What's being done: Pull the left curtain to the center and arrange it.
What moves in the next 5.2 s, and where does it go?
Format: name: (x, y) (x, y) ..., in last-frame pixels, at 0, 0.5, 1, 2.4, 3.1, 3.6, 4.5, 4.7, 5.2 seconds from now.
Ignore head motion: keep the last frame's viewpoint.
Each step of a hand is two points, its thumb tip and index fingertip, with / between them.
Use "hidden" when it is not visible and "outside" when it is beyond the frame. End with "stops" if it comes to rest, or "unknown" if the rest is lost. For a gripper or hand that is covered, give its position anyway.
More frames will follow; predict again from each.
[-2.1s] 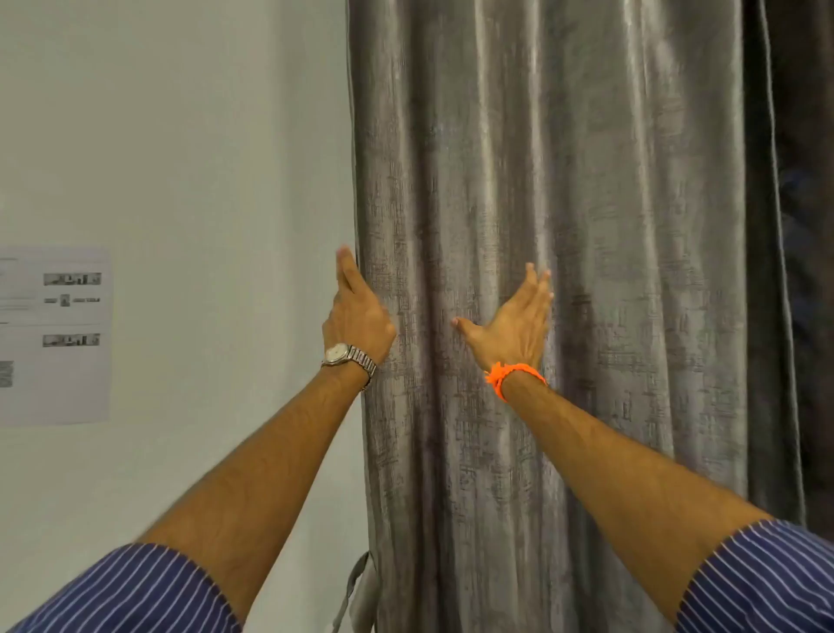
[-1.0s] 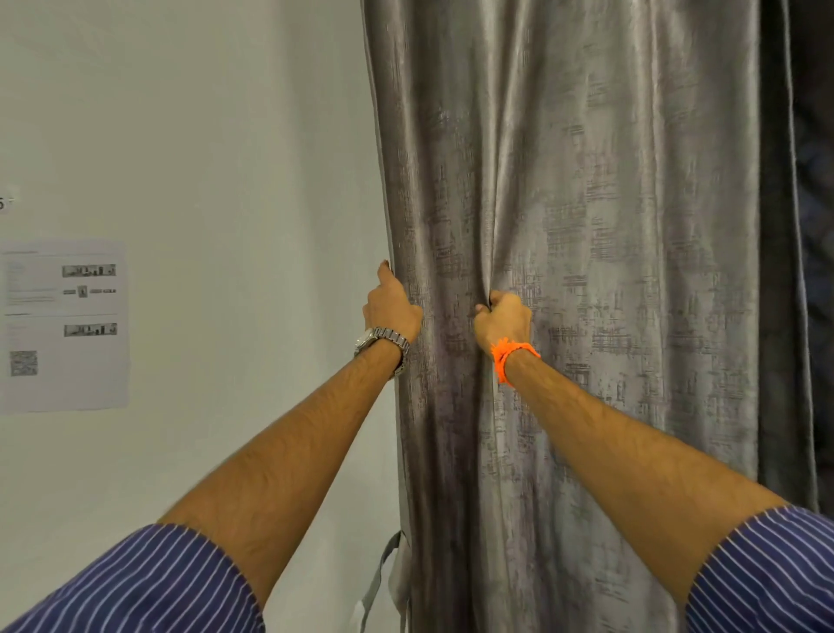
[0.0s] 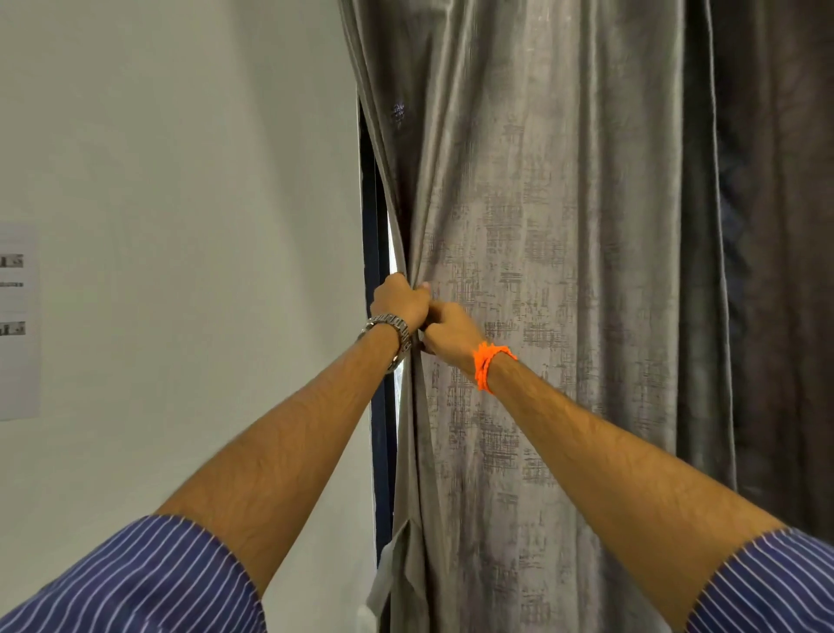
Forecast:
light grey curtain: (541, 326) (539, 324) (540, 323) (557, 322) (576, 329) (568, 330) (546, 284) (545, 278) (530, 265)
left hand: (423, 281)/(414, 290) (409, 289)/(414, 296) (415, 289)/(418, 297) (489, 304)/(469, 320) (459, 307)/(449, 323) (454, 306)/(447, 325) (453, 307)/(448, 323) (445, 309)/(442, 320) (423, 310)/(428, 319)
right hand: (431, 341)/(405, 318) (532, 288)/(563, 287) (529, 311)/(576, 303) (464, 351)/(450, 341) (507, 347)/(519, 320) (540, 329)/(607, 327) (417, 194)/(418, 166) (419, 218)/(445, 156) (398, 214)/(395, 156)

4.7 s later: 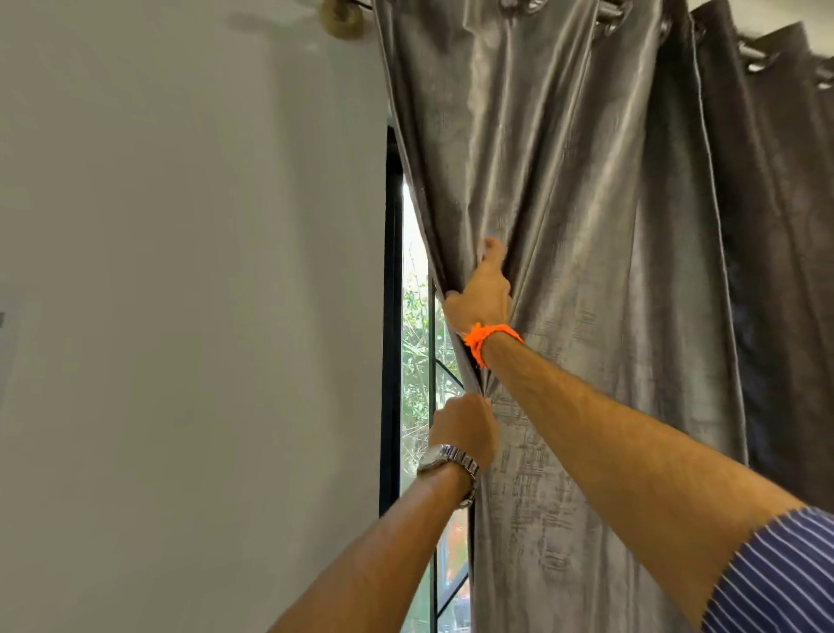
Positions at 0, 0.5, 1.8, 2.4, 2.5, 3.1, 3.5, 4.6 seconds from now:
light grey curtain: (593, 372) (576, 358) (531, 325) (593, 344) (607, 353) (635, 373) (605, 388) (574, 378)
left hand: (484, 400)/(477, 412) (462, 402)/(465, 411) (386, 348)/(387, 360) (439, 400)/(418, 326) (454, 404)/(432, 328) (502, 352)/(493, 354) (490, 354)/(483, 360) (489, 353)/(486, 353)
right hand: (457, 301)/(487, 241) (438, 296)/(436, 239) (319, 257)/(301, 230) (472, 260)/(492, 246) (473, 276)/(519, 253) (500, 287)/(497, 308) (569, 313)/(643, 319) (571, 341)/(571, 359)

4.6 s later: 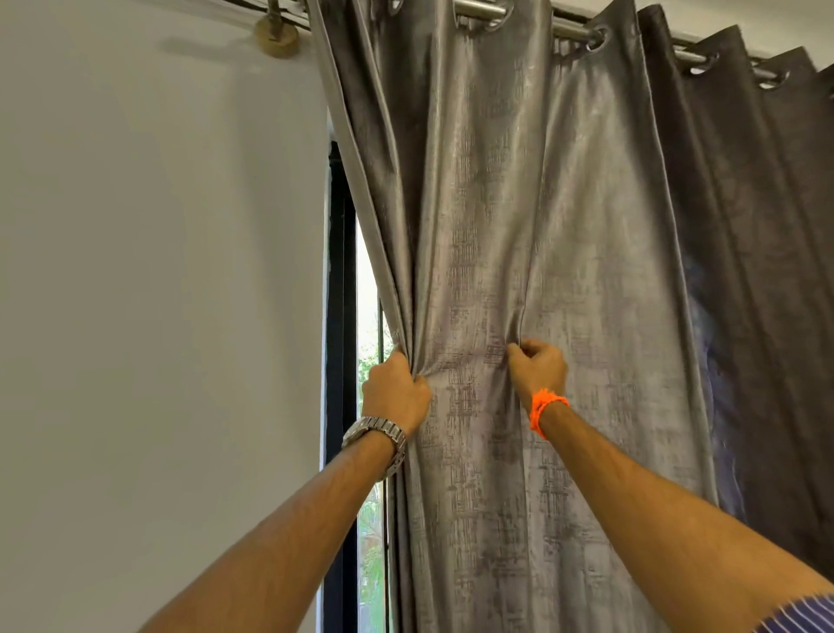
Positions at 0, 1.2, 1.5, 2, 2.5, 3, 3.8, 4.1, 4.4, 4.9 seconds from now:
light grey curtain: (508, 392) (484, 337) (441, 344) (456, 352) (475, 399) (511, 387) (462, 369) (440, 336) (433, 339) (430, 340)
left hand: (415, 370)/(413, 370) (382, 286)/(384, 292) (368, 263)/(356, 295) (378, 287)/(371, 295) (398, 297)/(389, 298) (433, 293)/(426, 288) (435, 322)/(421, 326) (442, 347)/(424, 348) (451, 348)/(433, 357) (436, 379)/(408, 357)
right hand: (511, 353)/(511, 370) (389, 310)/(395, 308) (345, 329)/(346, 303) (380, 345)/(376, 336) (473, 354)/(487, 349) (565, 363)/(660, 358) (485, 377)/(484, 354) (442, 378)/(448, 340) (415, 419)/(417, 374) (414, 453)/(413, 442)

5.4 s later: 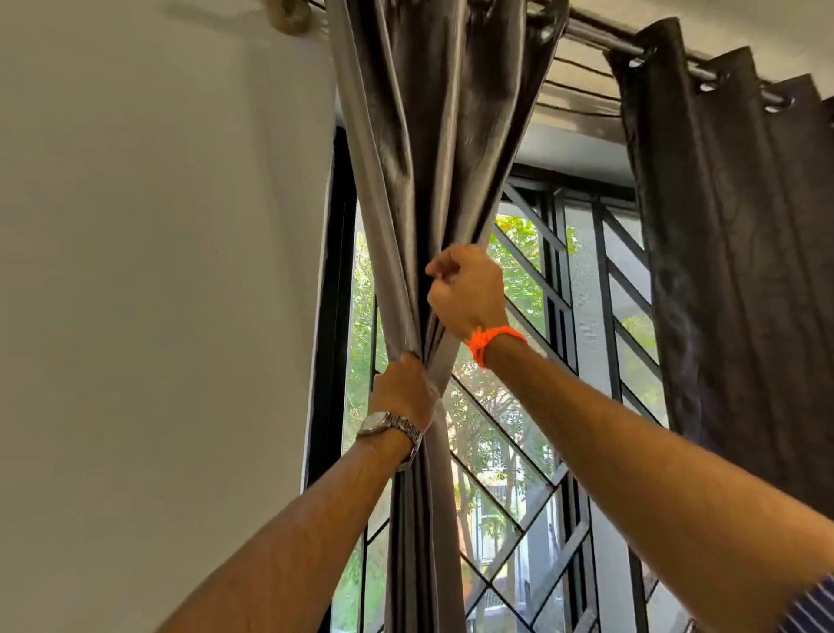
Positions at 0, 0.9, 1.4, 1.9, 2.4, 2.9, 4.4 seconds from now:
light grey curtain: (424, 339) (409, 321) (380, 289) (350, 271) (407, 298) (403, 304) (360, 281)
left hand: (422, 379)/(409, 356) (409, 378)/(406, 364) (379, 345)/(376, 338) (338, 330)/(339, 314) (389, 363)/(387, 323) (395, 371)/(385, 321) (354, 320)/(306, 246)
right hand: (445, 286)/(431, 278) (423, 183)/(452, 164) (369, 142)/(378, 124) (301, 121)/(305, 124) (431, 195)/(486, 169) (433, 186)/(444, 182) (387, 198)/(391, 169)

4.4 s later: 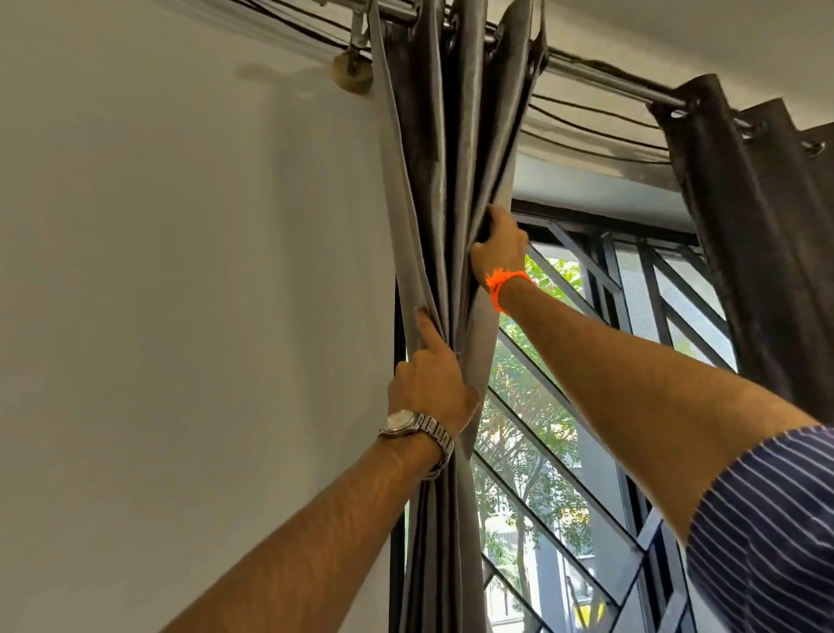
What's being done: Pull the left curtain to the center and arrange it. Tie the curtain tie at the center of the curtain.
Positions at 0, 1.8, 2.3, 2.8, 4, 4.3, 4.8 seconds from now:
light grey curtain: (456, 333) (479, 584) outside outside outside outside outside
left hand: (459, 377)/(410, 299) outside outside outside outside outside outside

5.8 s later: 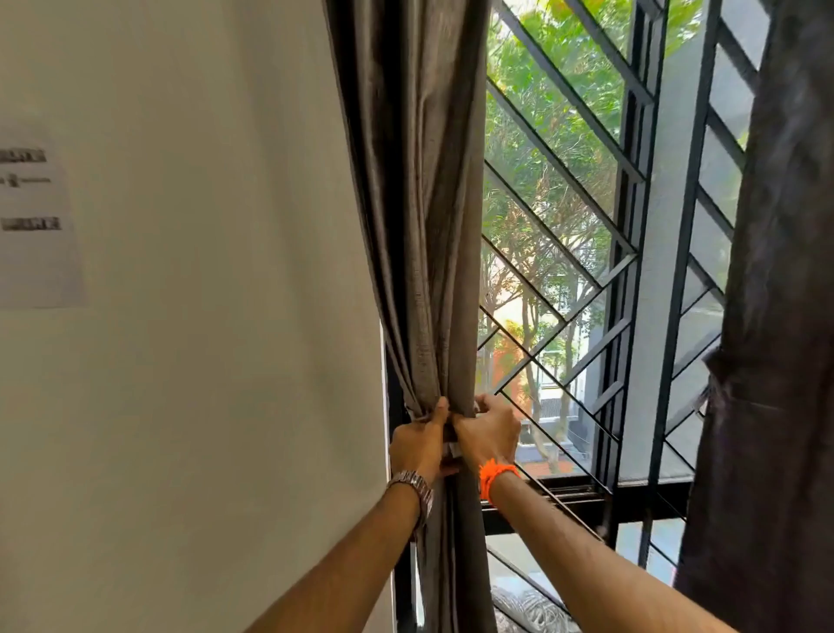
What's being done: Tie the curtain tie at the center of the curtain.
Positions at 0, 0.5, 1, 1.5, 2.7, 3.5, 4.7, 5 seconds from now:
light grey curtain: (433, 326) (447, 326) (455, 324) (415, 316) (414, 321) (413, 330) (412, 361) (409, 361)
grey fabric curtain tie: (447, 437) (467, 423) (452, 402) (443, 415) (436, 381) (415, 376) (414, 413) (408, 414)
left hand: (446, 401)/(448, 424) (455, 409)/(460, 415) (452, 392)/(454, 394) (455, 420)/(454, 404) (435, 398)/(424, 378) (428, 404)/(431, 375) (416, 402)/(412, 389) (412, 403)/(408, 392)
right hand: (448, 405)/(460, 411) (479, 424)/(476, 413) (468, 404)/(470, 406) (448, 378)/(446, 369) (447, 380)/(447, 377) (427, 379)/(428, 365) (434, 412)/(431, 415) (423, 409)/(434, 390)

